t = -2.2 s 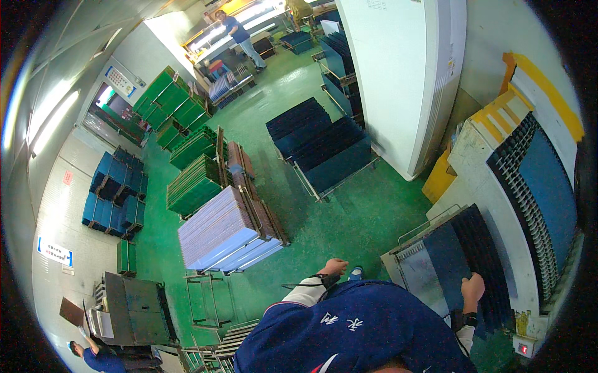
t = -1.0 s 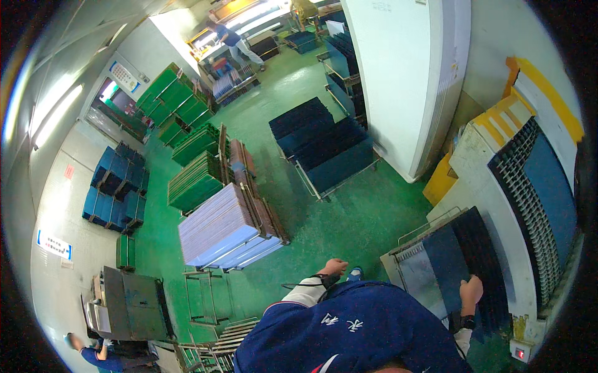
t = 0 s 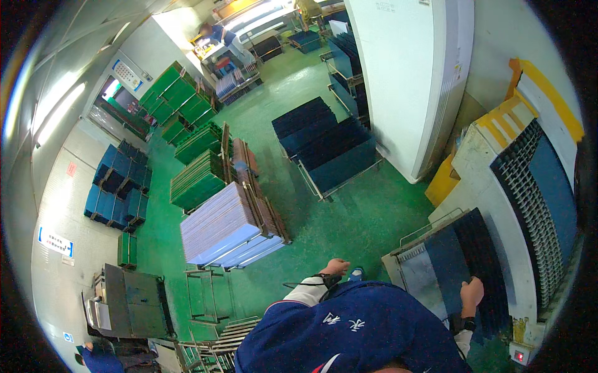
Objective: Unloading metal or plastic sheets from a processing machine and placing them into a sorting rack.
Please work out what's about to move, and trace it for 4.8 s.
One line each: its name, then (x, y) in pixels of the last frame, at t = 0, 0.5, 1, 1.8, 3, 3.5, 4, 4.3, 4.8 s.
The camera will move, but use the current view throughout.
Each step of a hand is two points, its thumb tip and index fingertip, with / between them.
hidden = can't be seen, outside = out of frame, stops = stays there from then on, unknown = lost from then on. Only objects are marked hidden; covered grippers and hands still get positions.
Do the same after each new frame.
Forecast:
blue rectangular sheet: (452, 269) (452, 270) (452, 269) (453, 269) (500, 259) (534, 241) (541, 233) (546, 229) (547, 225)
right hand: (465, 285)/(474, 280) (466, 285)/(474, 280) (466, 285)/(474, 280) (466, 285)/(475, 280) (515, 301)/(518, 296) (528, 298)/(526, 292) (522, 272)/(519, 272) (523, 263)/(519, 265) (525, 257)/(518, 257)

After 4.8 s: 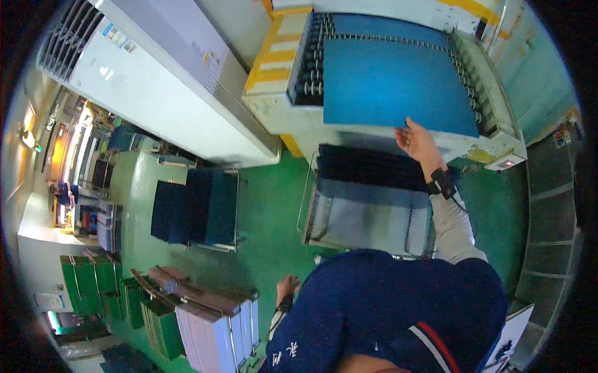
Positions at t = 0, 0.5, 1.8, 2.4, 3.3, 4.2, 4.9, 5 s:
blue rectangular sheet: (396, 82) (353, 93) stops
blue rectangular sheet: (376, 194) (376, 194) (362, 196) stops
right hand: (409, 120)/(402, 127) (371, 185)/(373, 178) (386, 191)/(388, 179) stops

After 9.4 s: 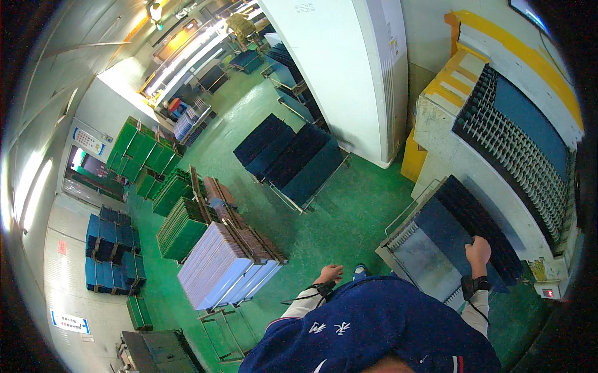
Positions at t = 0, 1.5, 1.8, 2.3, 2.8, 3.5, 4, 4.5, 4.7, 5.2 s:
blue rectangular sheet: (450, 240) (450, 239) (450, 239) (450, 239) (451, 239) (463, 242) (509, 238) (536, 180) (533, 172) (543, 157)
right hand: (469, 247)/(476, 239) (469, 246)/(476, 241) (469, 247)/(476, 239) (469, 247)/(476, 239) (469, 247)/(477, 238) (466, 244)/(471, 242) (509, 244)/(518, 233) (550, 230)/(548, 224) (537, 215)/(538, 212) (535, 194)/(531, 192)

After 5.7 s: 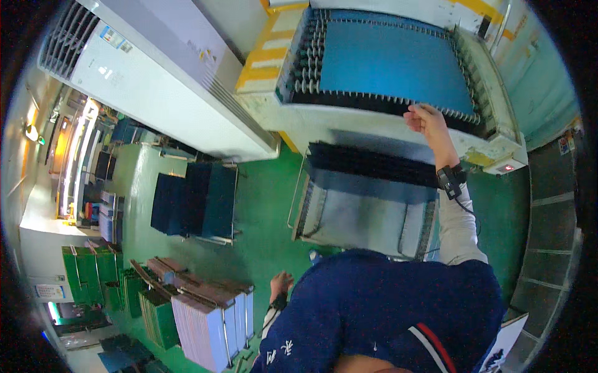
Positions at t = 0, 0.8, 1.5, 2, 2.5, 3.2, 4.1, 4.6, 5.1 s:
blue rectangular sheet: (374, 185) (374, 185) (368, 191) (371, 190) (392, 127) (401, 139) (398, 126) (400, 121) (400, 117)
left hand: (285, 273)/(286, 273) (287, 269)/(288, 268) (286, 259)/(288, 258) (281, 257)/(283, 257) (283, 246)/(284, 246) (281, 235)/(282, 236) (279, 243)/(280, 244) stops
right hand: (417, 107)/(412, 109) (378, 189)/(380, 181) (382, 187)/(386, 183) (387, 180)/(392, 177) (463, 155)/(462, 151) (423, 192)/(422, 193) (407, 177)/(406, 179) (408, 170)/(406, 175) (409, 166)/(407, 171)

